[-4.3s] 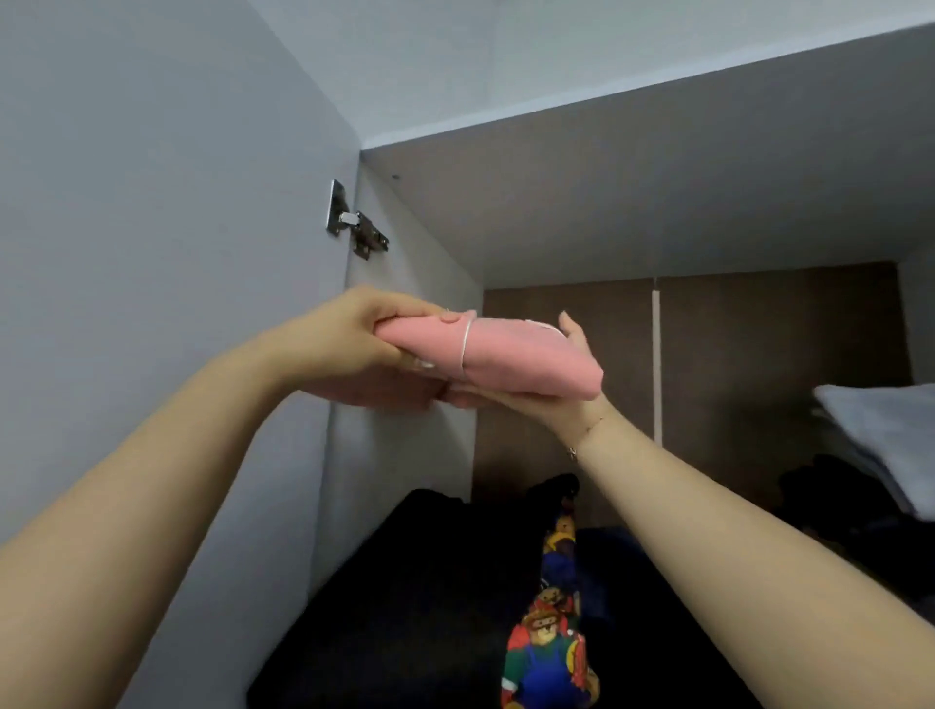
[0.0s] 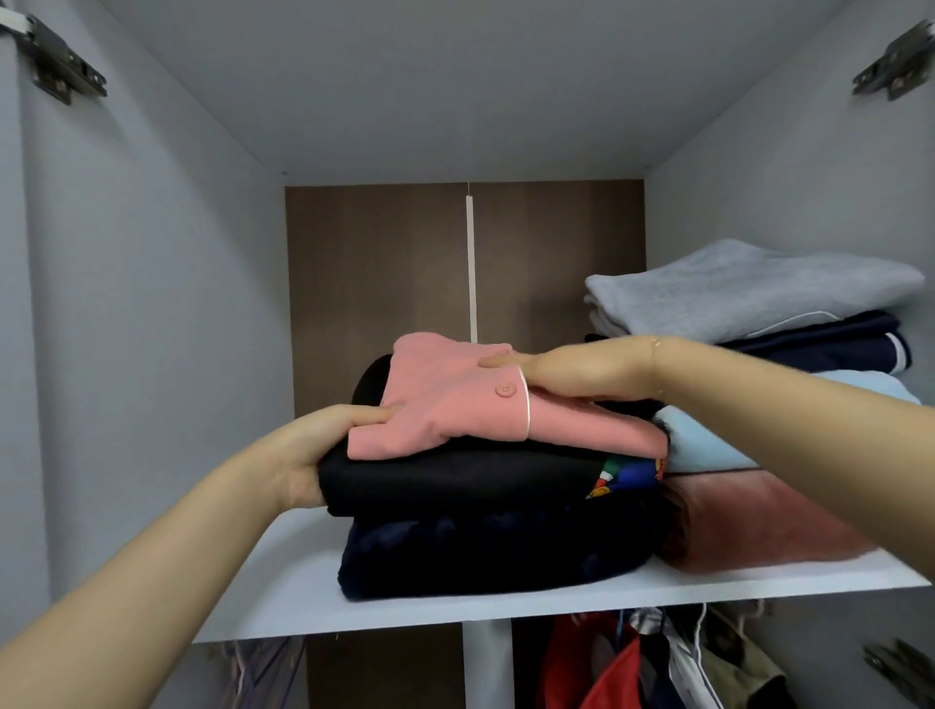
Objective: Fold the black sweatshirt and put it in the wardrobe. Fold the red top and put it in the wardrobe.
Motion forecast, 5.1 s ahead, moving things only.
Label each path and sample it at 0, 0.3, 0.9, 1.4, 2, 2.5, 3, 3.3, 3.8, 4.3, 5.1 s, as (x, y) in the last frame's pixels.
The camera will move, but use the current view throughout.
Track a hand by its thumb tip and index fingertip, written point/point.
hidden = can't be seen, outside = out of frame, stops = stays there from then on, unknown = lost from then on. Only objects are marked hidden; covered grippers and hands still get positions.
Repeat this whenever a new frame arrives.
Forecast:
folded pink top: (475, 398) (458, 395) (462, 391) (466, 397) (399, 442) hidden hidden hidden hidden hidden hidden
left hand: (410, 434)/(424, 445) (408, 409)/(420, 436) (364, 387)/(403, 413) (392, 449)/(411, 449) (445, 562)/(441, 488) unknown
right hand: (499, 368)/(487, 378) (465, 425)/(446, 375) (541, 391)/(487, 351) (577, 472)/(532, 379) (685, 706)/(643, 602) unknown

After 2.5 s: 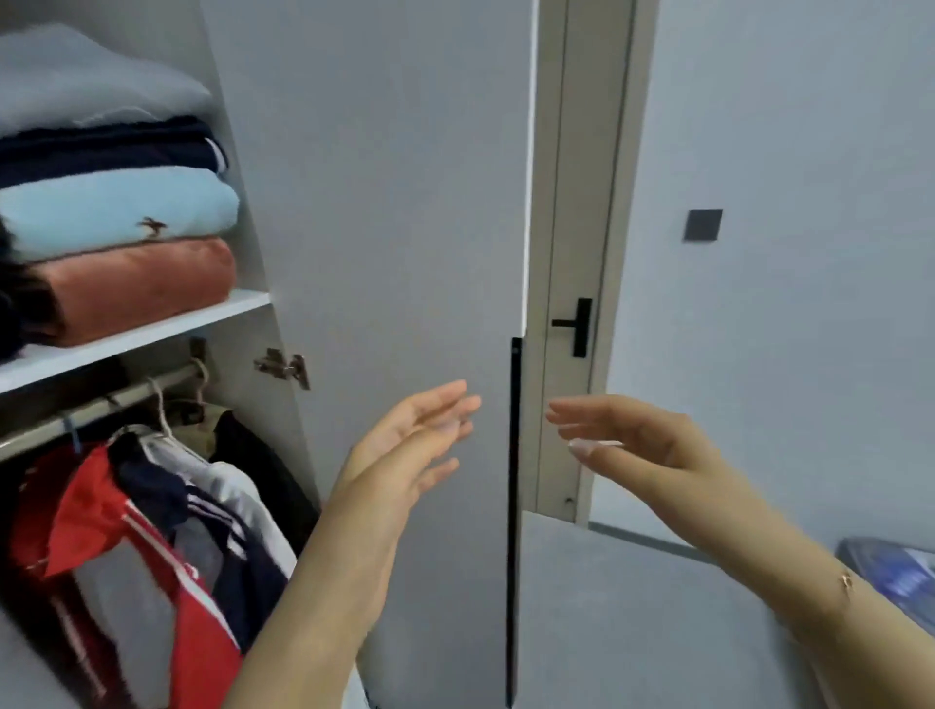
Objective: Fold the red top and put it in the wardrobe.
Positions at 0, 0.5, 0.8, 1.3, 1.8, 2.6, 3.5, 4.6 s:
left hand: (478, 447)/(473, 391) outside outside outside outside outside outside outside
right hand: (569, 446)/(547, 418) outside outside outside outside outside outside outside

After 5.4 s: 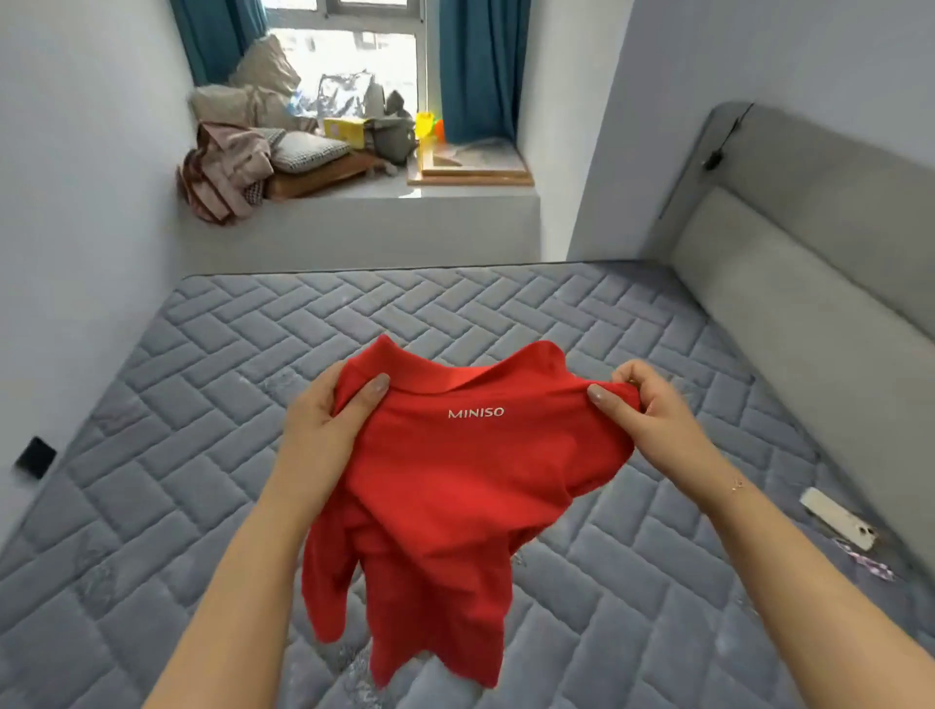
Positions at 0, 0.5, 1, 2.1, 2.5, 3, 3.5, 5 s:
red polo shirt: (446, 490) (691, 508) (885, 496) (613, 547) (615, 547) (653, 450) (626, 547) (619, 554)
left hand: (386, 377)/(392, 376) (593, 392)/(576, 398) (817, 431)/(814, 433) (544, 610)/(534, 619) (535, 588)/(538, 587) (547, 442)/(556, 440) (563, 641)/(565, 642) (487, 599)/(496, 600)
right hand: (589, 388)/(610, 395) (849, 416)/(842, 416) outside (639, 649)/(629, 651) (726, 599)/(715, 596) (741, 424)/(728, 422) (752, 607)/(756, 607) (734, 658)/(728, 658)

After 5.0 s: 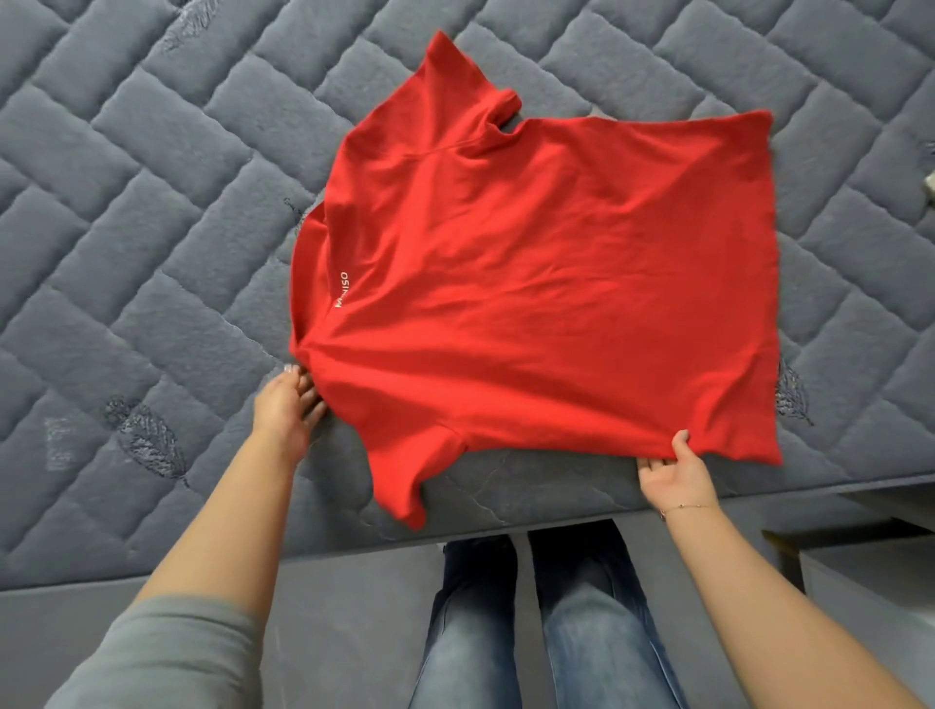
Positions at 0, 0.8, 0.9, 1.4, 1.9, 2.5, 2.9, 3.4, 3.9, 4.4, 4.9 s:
red polo shirt: (533, 285) (543, 300) (552, 290) (542, 245) (539, 264) (548, 327) (543, 331) (534, 339) (536, 338) (537, 337) (554, 337)
left hand: (295, 356)/(309, 357) (354, 452)/(357, 456) (353, 422)/(346, 416) (379, 370)/(365, 377) (343, 376)/(342, 378) (368, 461)/(336, 452) (340, 470)/(339, 473) (363, 482)/(344, 474) (396, 435)/(374, 458) (412, 438)/(379, 430) (452, 404)/(434, 382)
right hand: (673, 423)/(663, 423) (768, 423)/(768, 424) (786, 389)/(782, 390) (714, 364)/(701, 380) (772, 325)/(767, 331) (618, 434)/(609, 434) (563, 435)/(574, 452) (519, 464)/(520, 479) (478, 423)/(492, 411) (491, 437)/(499, 436) (552, 414)/(548, 404)

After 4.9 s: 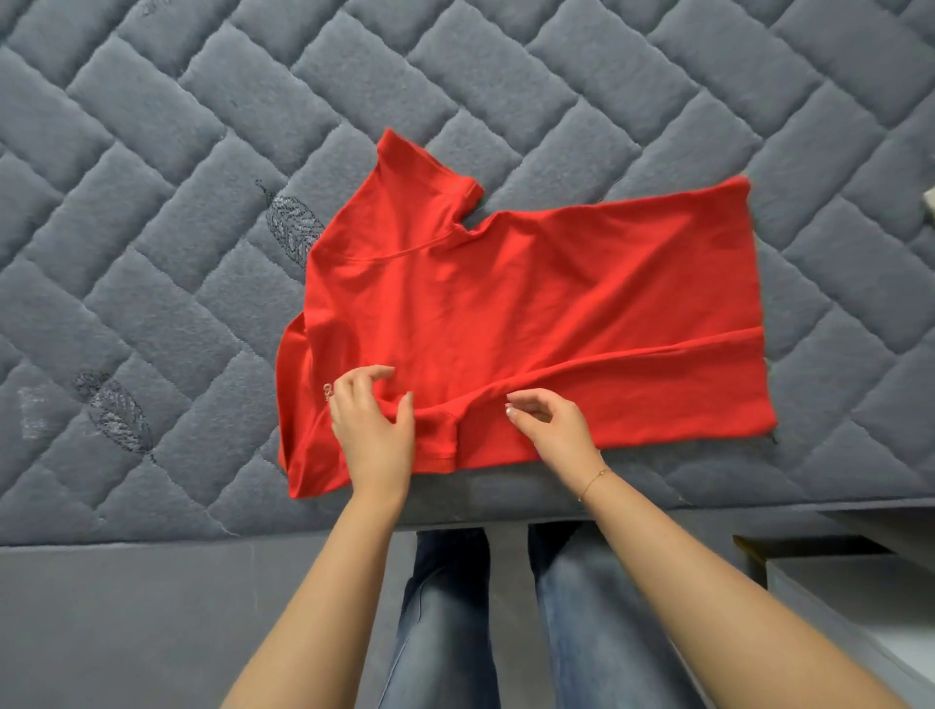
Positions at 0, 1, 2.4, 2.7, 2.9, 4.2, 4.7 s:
red polo shirt: (519, 336) (561, 349) (489, 368) (467, 368) (488, 347) (494, 389) (478, 383)
left hand: (407, 399)/(391, 376) (509, 310)/(515, 295) (292, 318)/(282, 304) (361, 295)/(348, 213) (352, 373)/(384, 260) (335, 340)/(323, 330) (292, 310)/(281, 301)
right hand: (510, 414)/(508, 403) (791, 272)/(781, 269) (472, 308)/(497, 302) (436, 321)/(438, 308) (428, 390)/(412, 398) (465, 340)/(463, 321) (481, 355)/(480, 334)

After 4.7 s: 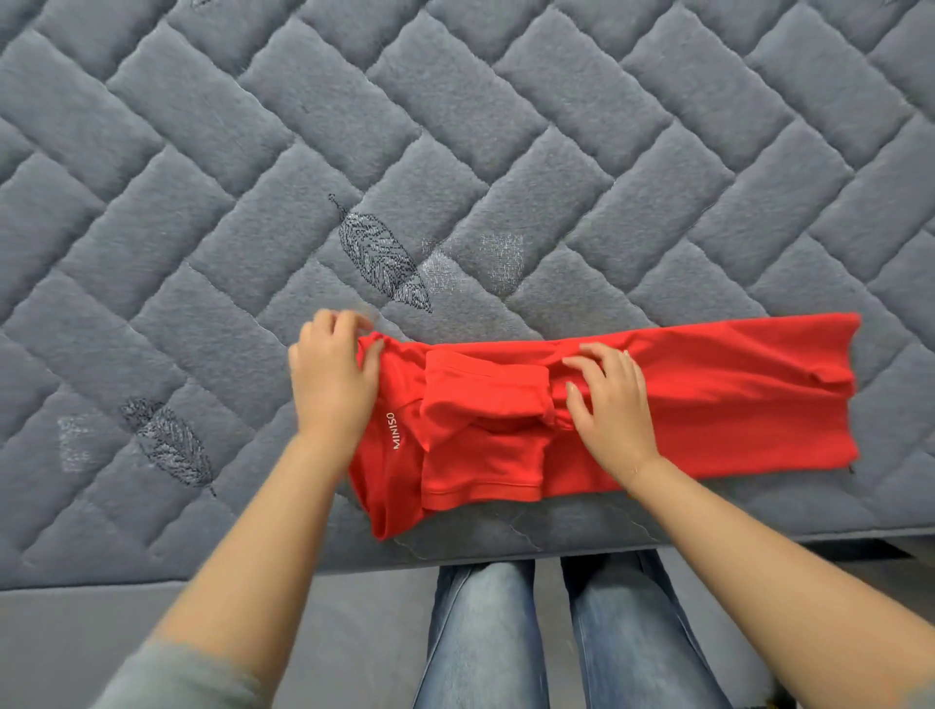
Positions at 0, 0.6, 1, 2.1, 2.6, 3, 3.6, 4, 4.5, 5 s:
red polo shirt: (570, 420) (574, 419) (595, 415) (640, 410) (622, 411) (656, 411) (494, 449) (447, 449) (447, 446) (468, 438)
left hand: (379, 343)/(366, 332) (410, 434)/(395, 416) (467, 393)/(441, 349) (773, 389)/(761, 329) (844, 503)/(820, 433) (842, 423)/(855, 436) (416, 522)/(415, 502) (374, 520)/(377, 504) (365, 513)/(356, 515) (380, 503)/(370, 484)
right hand: (572, 390)/(570, 367) (561, 433)/(557, 413) (645, 393)/(649, 343) (828, 301)/(841, 308) (822, 321)/(838, 322) (847, 326)/(885, 330) (460, 370)/(432, 358) (364, 391)/(349, 376) (395, 374)/(368, 362) (419, 514)/(392, 450)

